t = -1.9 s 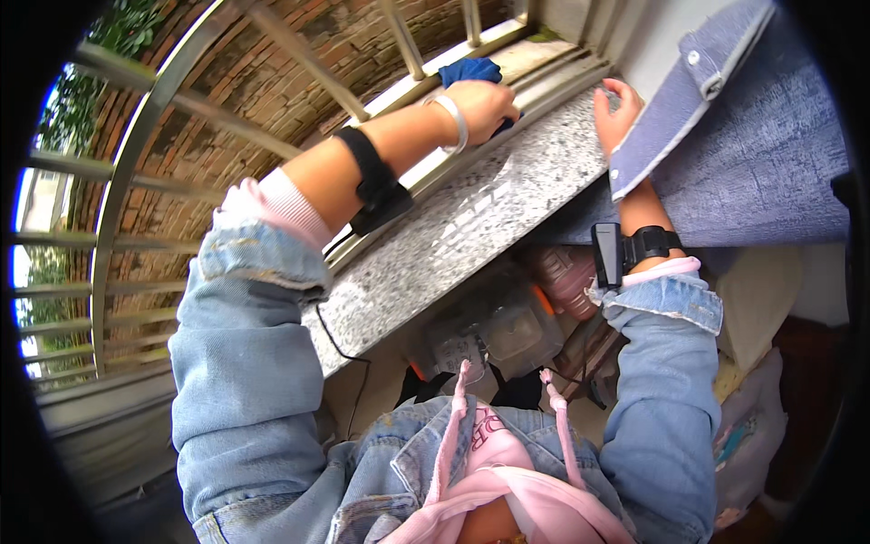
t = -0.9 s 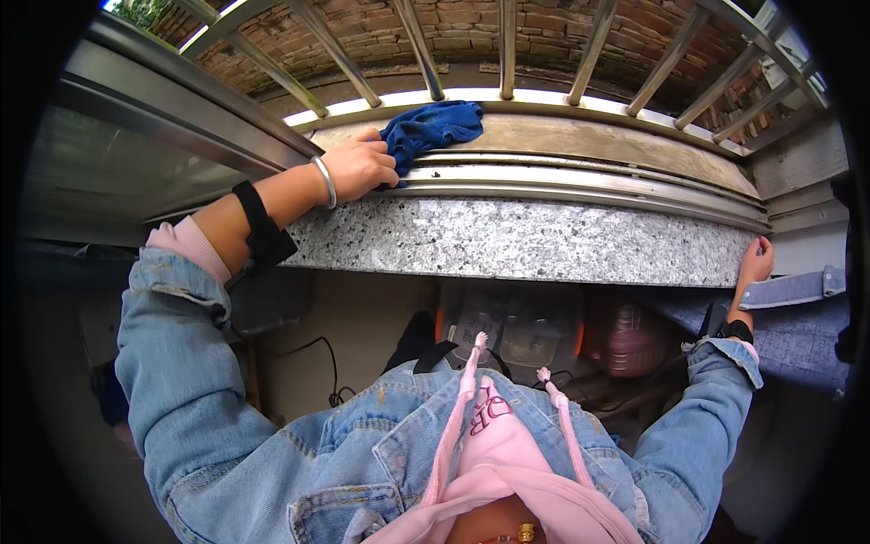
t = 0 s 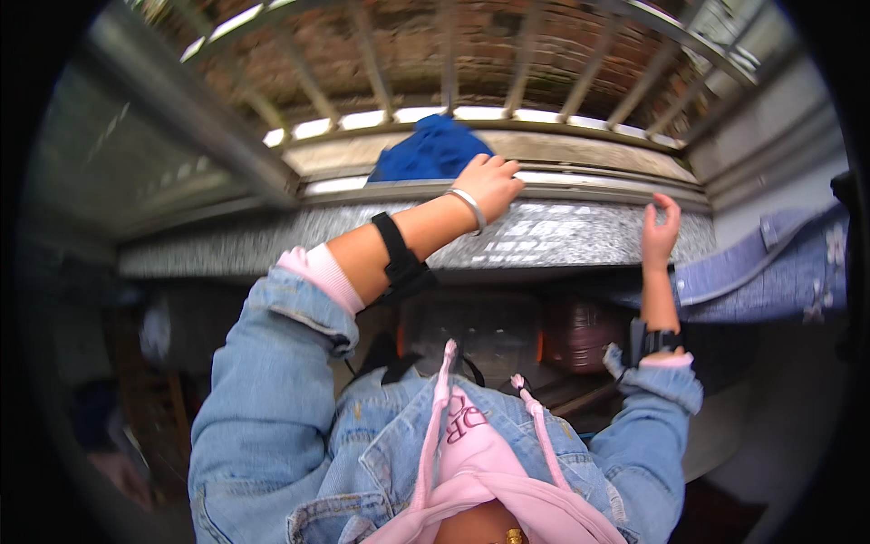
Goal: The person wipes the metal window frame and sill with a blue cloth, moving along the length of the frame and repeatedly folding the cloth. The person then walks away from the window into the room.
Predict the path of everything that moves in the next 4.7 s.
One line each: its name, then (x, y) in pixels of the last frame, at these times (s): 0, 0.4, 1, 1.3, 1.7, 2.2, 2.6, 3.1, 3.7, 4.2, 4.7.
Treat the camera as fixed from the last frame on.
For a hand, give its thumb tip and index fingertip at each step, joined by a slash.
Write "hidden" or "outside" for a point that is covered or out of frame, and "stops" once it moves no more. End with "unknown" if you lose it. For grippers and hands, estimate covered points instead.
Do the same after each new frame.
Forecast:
blue cloth: (430, 151) (412, 153) (385, 171) (391, 164) (389, 168) (418, 117) (390, 163) (389, 165) (403, 154) (406, 158) (408, 151)
left hand: (503, 191)/(514, 187) (453, 179)/(451, 165) (316, 242)/(315, 230) (330, 237)/(329, 224) stops
right hand: (650, 205)/(656, 196) (484, 185)/(486, 170) (357, 151)/(367, 130) (363, 178)/(345, 160) (406, 186)/(401, 173) (448, 43)/(433, 41) (341, 166)/(348, 163) (374, 171)/(377, 156) (324, 206)/(319, 204) (322, 202)/(322, 199) (331, 206)/(324, 205)

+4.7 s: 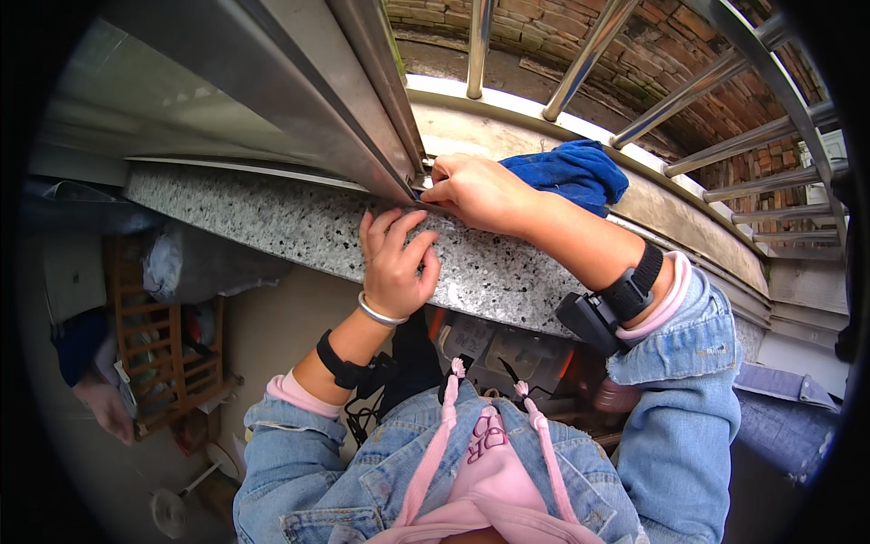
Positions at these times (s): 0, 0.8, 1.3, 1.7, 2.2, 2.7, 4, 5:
blue cloth: (568, 174) (564, 173) (568, 171) (567, 173) (565, 171) (590, 174) (574, 177) (577, 172)
right hand: (443, 204)/(432, 198) (436, 204)/(420, 193) (448, 208)/(447, 205) (441, 193)/(438, 176) (433, 188)/(432, 175) (602, 236)/(603, 224) (443, 173)/(451, 159) (444, 175)/(434, 167)

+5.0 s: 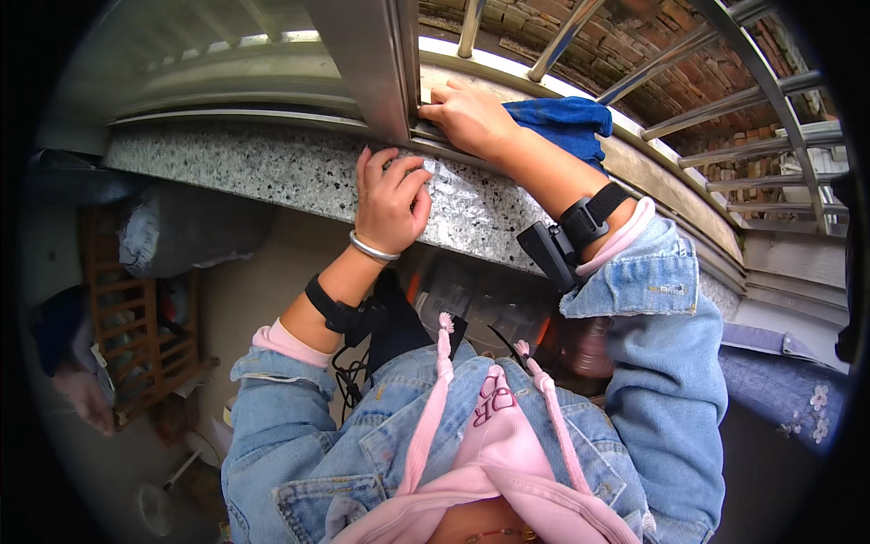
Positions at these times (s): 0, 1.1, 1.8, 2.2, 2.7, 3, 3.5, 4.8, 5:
blue cloth: (560, 125) (573, 124) (565, 118) (557, 120) (534, 126) (561, 118) (562, 118) (545, 119) (548, 125)
left hand: (419, 188)/(426, 178) (418, 191)/(425, 181) (421, 191)/(427, 181) (425, 193)/(430, 178) (428, 185)/(420, 129) (422, 185)/(414, 135) (410, 194)/(405, 145) (410, 198)/(405, 155) (411, 196)/(406, 152)
right hand: (434, 123)/(424, 116) (476, 139)/(476, 137) (447, 118)/(436, 113) (452, 139)/(438, 129) (415, 110)/(450, 97) (411, 117)/(433, 96) (451, 142)/(446, 136) (434, 154)/(430, 146) (451, 157)/(447, 152)

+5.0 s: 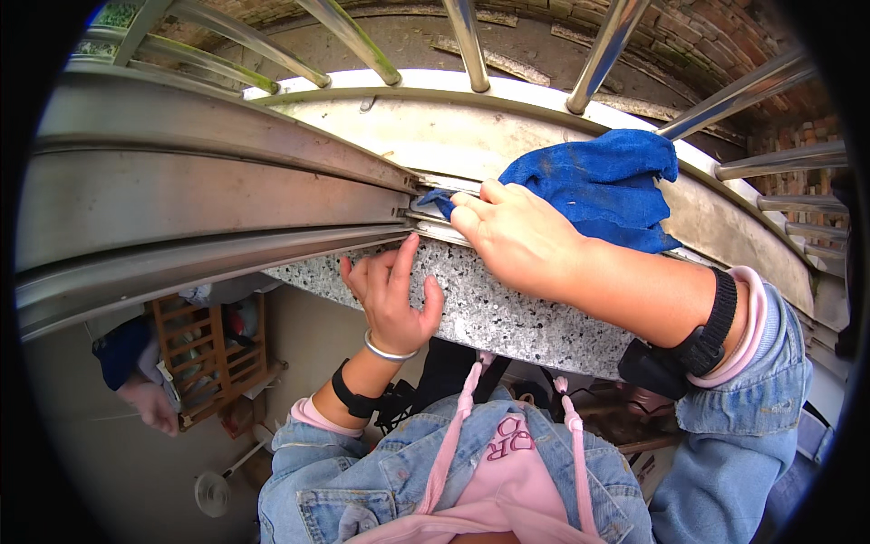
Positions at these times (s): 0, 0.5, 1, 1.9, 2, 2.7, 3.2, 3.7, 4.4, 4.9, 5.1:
blue cloth: (591, 184) (589, 187) (603, 177) (605, 183) (608, 176) (624, 178) (649, 187) (653, 179) (698, 204) (706, 214) (705, 209)
left hand: (428, 281)/(414, 236) (422, 275)/(416, 237) (428, 268)/(425, 236) (436, 269)/(431, 244) (436, 268)/(431, 243) (427, 265)/(430, 247) (427, 263)/(431, 244) (414, 263)/(425, 246) (423, 270)/(429, 241) (479, 243)/(494, 207) (531, 207)/(533, 163)
right hand: (466, 241)/(464, 230) (430, 217)/(428, 207) (453, 193)/(457, 184) (454, 195)/(450, 188) (457, 189)/(454, 183) (523, 214)/(529, 212) (584, 230)/(581, 226) (600, 226)/(599, 216) (690, 265)/(702, 261) (643, 243)/(654, 234) (705, 264)/(715, 261)

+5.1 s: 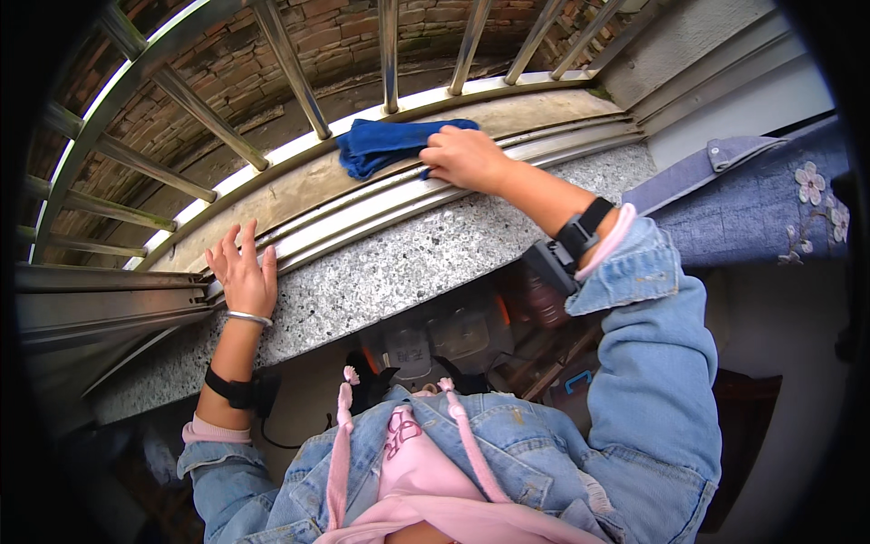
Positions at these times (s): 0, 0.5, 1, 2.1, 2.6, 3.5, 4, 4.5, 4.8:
blue cloth: (391, 143) (496, 116) (502, 112) (569, 105) (553, 76) (386, 172) (391, 171) stops
left hand: (268, 247)/(252, 221) (263, 255)/(257, 210) (258, 255)/(254, 209) (257, 259)/(248, 211) (271, 251)/(256, 207) (322, 234)/(330, 198) (330, 239)/(334, 199) (347, 230)/(343, 195) (335, 236)/(339, 195)
right hand: (431, 175)/(434, 165) (547, 140)/(549, 134) (537, 148)/(537, 143) (629, 106)/(632, 109) (566, 41)/(566, 36) (631, 124)/(636, 124) (625, 125)/(632, 125) (641, 93)/(639, 100) (590, 44)/(585, 50)

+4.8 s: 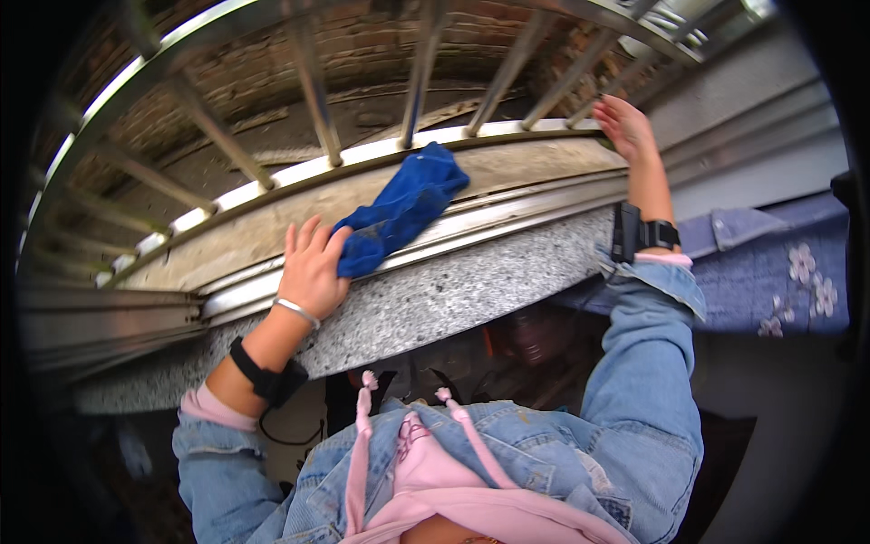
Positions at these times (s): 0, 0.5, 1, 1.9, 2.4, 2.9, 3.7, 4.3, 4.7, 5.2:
blue cloth: (402, 209) (401, 209) (402, 207) (442, 159) (402, 136) (299, 116) (246, 149) (470, 155) (506, 174) (616, 174)
left hand: (338, 268)/(346, 229) (333, 266)/(341, 230) (351, 261)/(352, 222) (337, 116)/(356, 103) (292, 112)/(283, 105) (293, 106)/(260, 92) (254, 250)/(221, 209) (413, 157)/(393, 129) (479, 157)/(465, 116) (593, 182)/(599, 155)
right hand: (608, 96)/(602, 101) (553, 87)/(551, 69) (522, 169)/(524, 163) (583, 112)/(574, 108) (528, 73)/(520, 71) (321, 69)/(313, 90) (243, 88)/(261, 83) (556, 128)/(536, 134) (567, 186)/(566, 173) (648, 159)/(647, 160)

